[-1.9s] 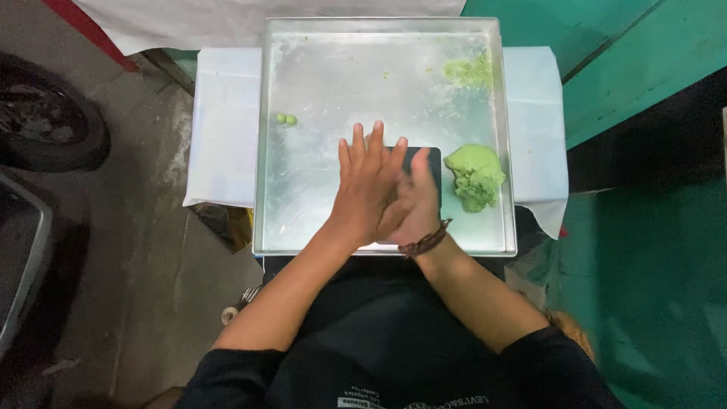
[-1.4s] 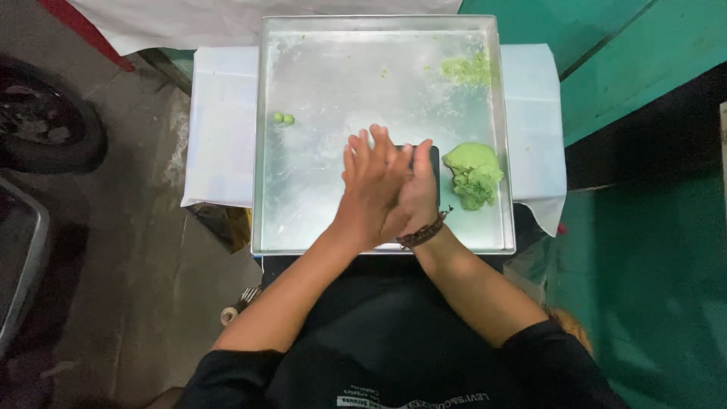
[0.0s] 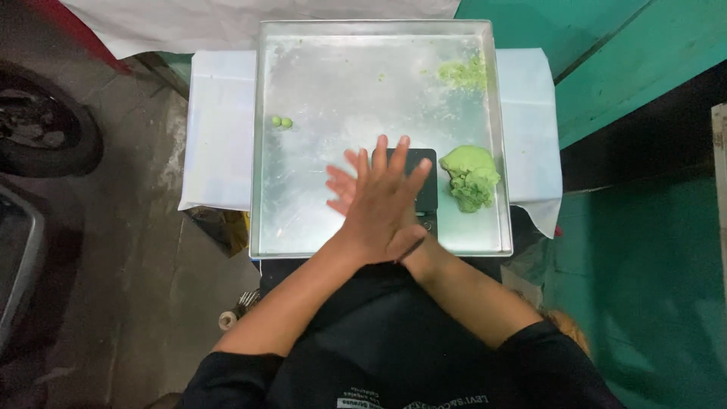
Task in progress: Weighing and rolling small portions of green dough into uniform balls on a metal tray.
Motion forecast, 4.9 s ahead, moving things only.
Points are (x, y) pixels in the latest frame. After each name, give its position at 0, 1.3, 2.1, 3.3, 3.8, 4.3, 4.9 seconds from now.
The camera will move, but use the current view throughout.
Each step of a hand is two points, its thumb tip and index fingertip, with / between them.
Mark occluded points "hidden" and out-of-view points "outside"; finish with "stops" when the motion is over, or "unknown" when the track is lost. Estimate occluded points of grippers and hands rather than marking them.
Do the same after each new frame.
left hand: (431, 234)/(428, 162) (429, 223)/(418, 151) (427, 231)/(421, 156) (425, 232)/(421, 159) (427, 228)/(422, 154) (414, 210)/(406, 144) (413, 217)/(399, 146)
right hand: (427, 148)/(365, 135) (415, 146)/(351, 134) (424, 143)/(364, 131) (427, 142)/(363, 129) (425, 145)/(362, 134) (425, 146)/(359, 134) (412, 140)/(353, 134)

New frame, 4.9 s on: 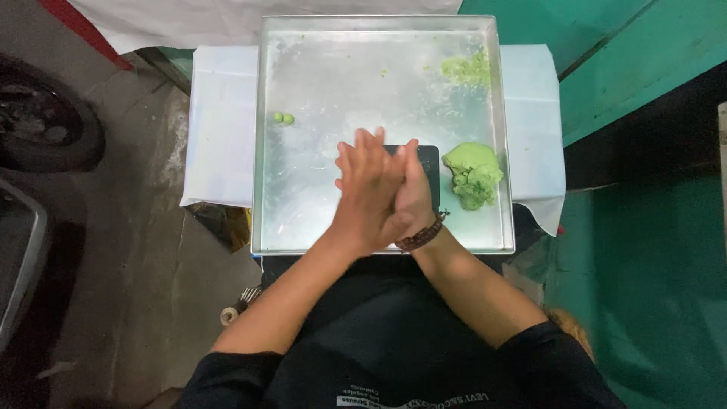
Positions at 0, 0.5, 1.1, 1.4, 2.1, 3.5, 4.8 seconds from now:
left hand: (415, 217)/(402, 146) (427, 237)/(423, 161) (414, 214)/(405, 143) (431, 234)/(430, 160) (408, 196)/(402, 138) (428, 219)/(417, 145) (426, 228)/(417, 154)
right hand: (415, 141)/(356, 134) (406, 149)/(350, 139) (421, 148)/(361, 136) (419, 137)/(362, 125) (412, 134)/(353, 126) (426, 140)/(373, 127) (422, 141)/(369, 127)

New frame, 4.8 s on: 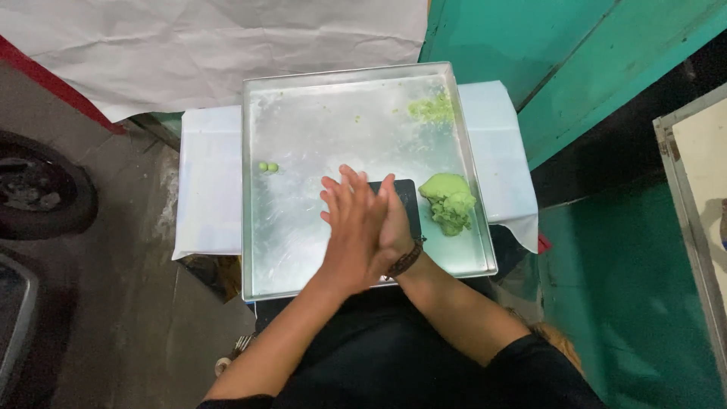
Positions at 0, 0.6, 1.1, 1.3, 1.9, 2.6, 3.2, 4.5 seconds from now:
right hand: (392, 175)/(342, 167) (367, 191)/(318, 196) (384, 177)/(335, 171) (398, 175)/(345, 165) (374, 190)/(326, 194) (388, 172)/(334, 169) (388, 182)/(338, 178) (383, 176)/(331, 170)

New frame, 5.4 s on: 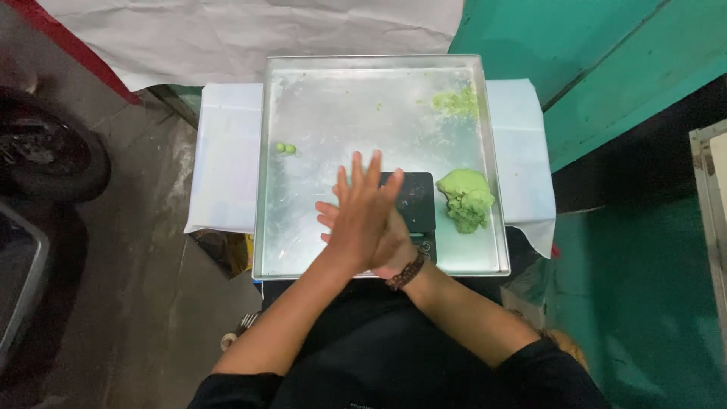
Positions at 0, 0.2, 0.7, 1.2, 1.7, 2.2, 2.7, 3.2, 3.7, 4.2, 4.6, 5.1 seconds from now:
left hand: (400, 232)/(398, 172) (415, 239)/(399, 175) (423, 253)/(414, 183) (424, 248)/(413, 178) (408, 227)/(400, 166) (404, 218)/(390, 159) (407, 231)/(392, 169) (412, 230)/(399, 171) (413, 242)/(402, 178) (420, 244)/(410, 177) (424, 253)/(417, 186) (421, 237)/(412, 172)
right hand: (405, 168)/(352, 163) (412, 163)/(361, 153) (417, 167)/(359, 155) (406, 176)/(350, 164) (413, 176)/(355, 166) (411, 166)/(349, 160) (421, 164)/(358, 153) (409, 162)/(351, 157) (410, 151)/(347, 158) (406, 163)/(340, 160) (418, 167)/(358, 162) (427, 166)/(368, 159)

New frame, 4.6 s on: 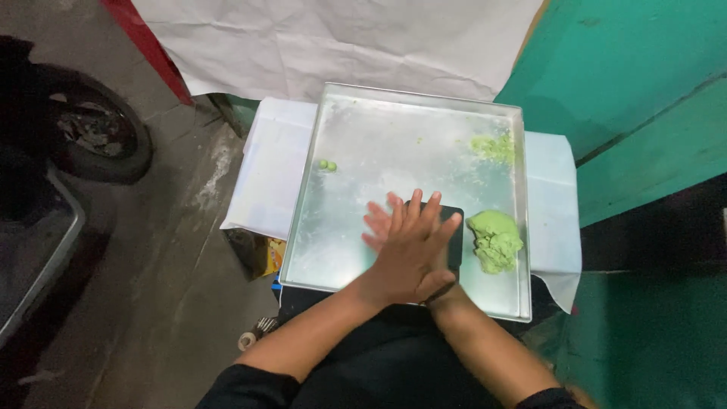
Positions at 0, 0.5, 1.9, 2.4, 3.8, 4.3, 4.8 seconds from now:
left hand: (456, 280)/(459, 215) (455, 264)/(455, 202) (440, 244)/(435, 191) (444, 252)/(439, 201) (449, 252)/(449, 200) (428, 226)/(429, 186) (409, 213)/(405, 204)
right hand: (457, 199)/(401, 186) (466, 199)/(411, 184) (446, 202)/(388, 190) (458, 201)/(403, 183) (453, 200)/(399, 181) (433, 201)/(393, 191) (408, 214)/(395, 204)

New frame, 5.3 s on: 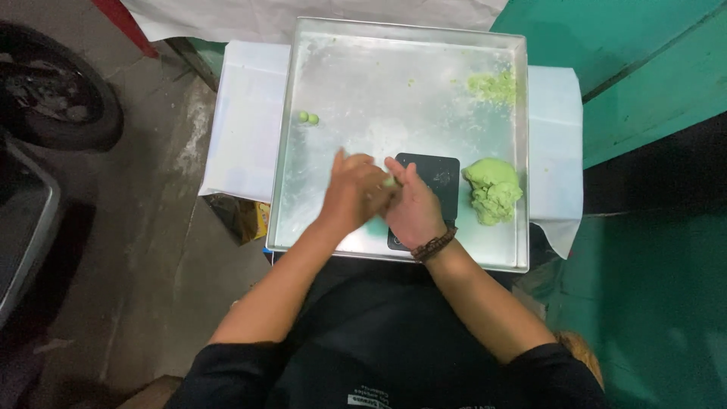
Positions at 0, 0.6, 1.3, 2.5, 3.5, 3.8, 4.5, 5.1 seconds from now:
small green dough ball: (390, 182) hidden hidden (311, 123) stops
small piece of green dough: hidden hidden hidden hidden (511, 189) (488, 189) (440, 191) (430, 195)
left hand: (390, 193)/(390, 185) (296, 130)/(295, 132) (328, 140)/(319, 136) (382, 213)/(376, 205) stops
right hand: (411, 165)/(387, 161) (433, 162)/(410, 153) (518, 184)/(519, 184) (513, 185)/(513, 181) (514, 195)/(515, 181) (518, 193)/(511, 189) (446, 190)/(435, 181) (428, 191)/(429, 187)

